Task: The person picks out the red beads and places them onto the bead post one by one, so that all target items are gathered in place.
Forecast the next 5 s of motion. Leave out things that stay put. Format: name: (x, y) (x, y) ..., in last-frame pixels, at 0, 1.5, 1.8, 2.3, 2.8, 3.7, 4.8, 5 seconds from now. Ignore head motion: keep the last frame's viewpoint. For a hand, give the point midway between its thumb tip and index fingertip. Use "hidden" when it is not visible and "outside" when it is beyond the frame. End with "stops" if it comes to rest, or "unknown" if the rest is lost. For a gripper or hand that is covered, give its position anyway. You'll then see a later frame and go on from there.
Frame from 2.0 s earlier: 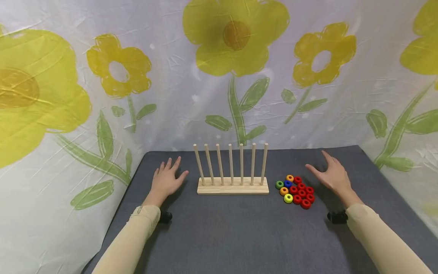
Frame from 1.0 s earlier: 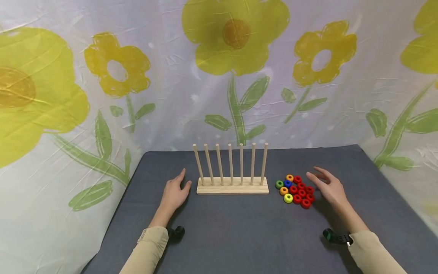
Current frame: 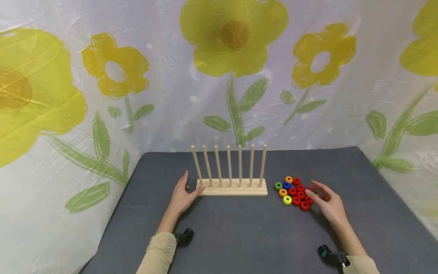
red bead: (309, 200) (309, 200) (309, 200) (309, 200) (309, 199) (314, 190) (309, 190) (309, 188)
left hand: (191, 178) (200, 184) stops
right hand: (302, 184) (302, 199) (302, 199) (301, 198) (301, 198) (305, 189) (301, 189) (300, 189)

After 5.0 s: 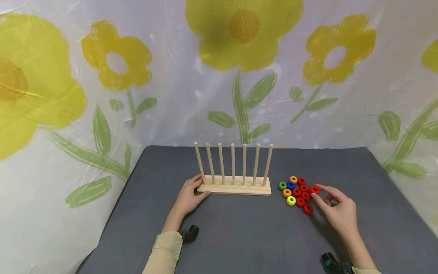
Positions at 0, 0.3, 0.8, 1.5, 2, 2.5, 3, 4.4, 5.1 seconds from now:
red bead: (315, 190) (313, 189) (309, 183) (302, 177) (297, 175) (294, 172) (292, 171) (289, 165) (288, 162)
right hand: (306, 190) (304, 188) (301, 183) (295, 177) (289, 175) (287, 172) (285, 171) (282, 166) (281, 163)

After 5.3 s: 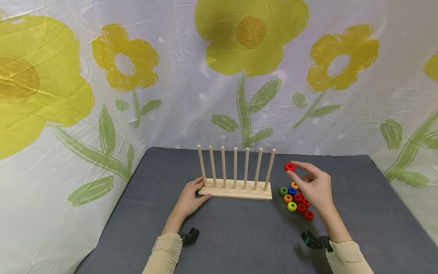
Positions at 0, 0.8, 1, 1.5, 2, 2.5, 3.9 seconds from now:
red bead: (289, 167) (288, 163) (288, 162) (287, 160) (286, 158) (287, 155) (285, 150)
right hand: (282, 167) (280, 163) (281, 162) (280, 161) (280, 159) (279, 156) (279, 150)

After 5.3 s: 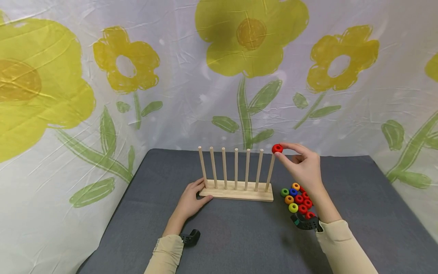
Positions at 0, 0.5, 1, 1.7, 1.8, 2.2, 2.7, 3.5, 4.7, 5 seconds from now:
red bead: (277, 148) (276, 149) (275, 151) (274, 152) (274, 152) (266, 189) stops
right hand: (271, 149) (270, 150) (269, 152) (268, 153) (268, 153) (267, 153) (267, 153) (276, 164) (284, 174) (286, 176)

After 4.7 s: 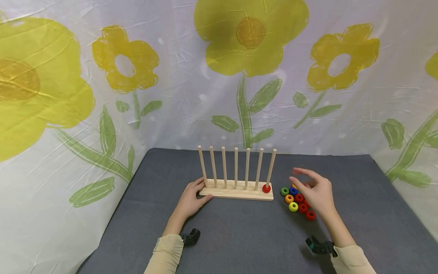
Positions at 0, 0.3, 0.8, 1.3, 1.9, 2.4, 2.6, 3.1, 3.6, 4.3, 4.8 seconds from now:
right hand: (284, 173) (286, 176) (291, 179) (294, 183) (302, 190) (306, 197) (307, 199) (307, 204) (303, 208) (302, 213) (302, 213)

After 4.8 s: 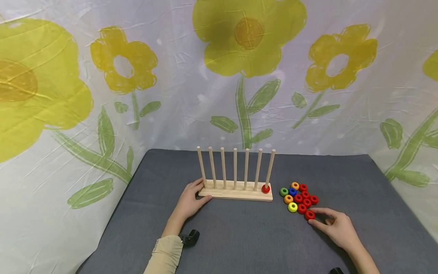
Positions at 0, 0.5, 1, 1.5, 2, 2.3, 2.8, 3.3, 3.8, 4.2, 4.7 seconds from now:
red bead: (309, 215) (312, 211) (315, 206) (311, 204) (308, 198) (305, 197) (299, 194) (296, 191) (292, 189) (288, 186) (285, 182)
right hand: (301, 213) (304, 210) (307, 206) (303, 203) (299, 199) (296, 197) (291, 194) (288, 191) (285, 189) (281, 186) (278, 183)

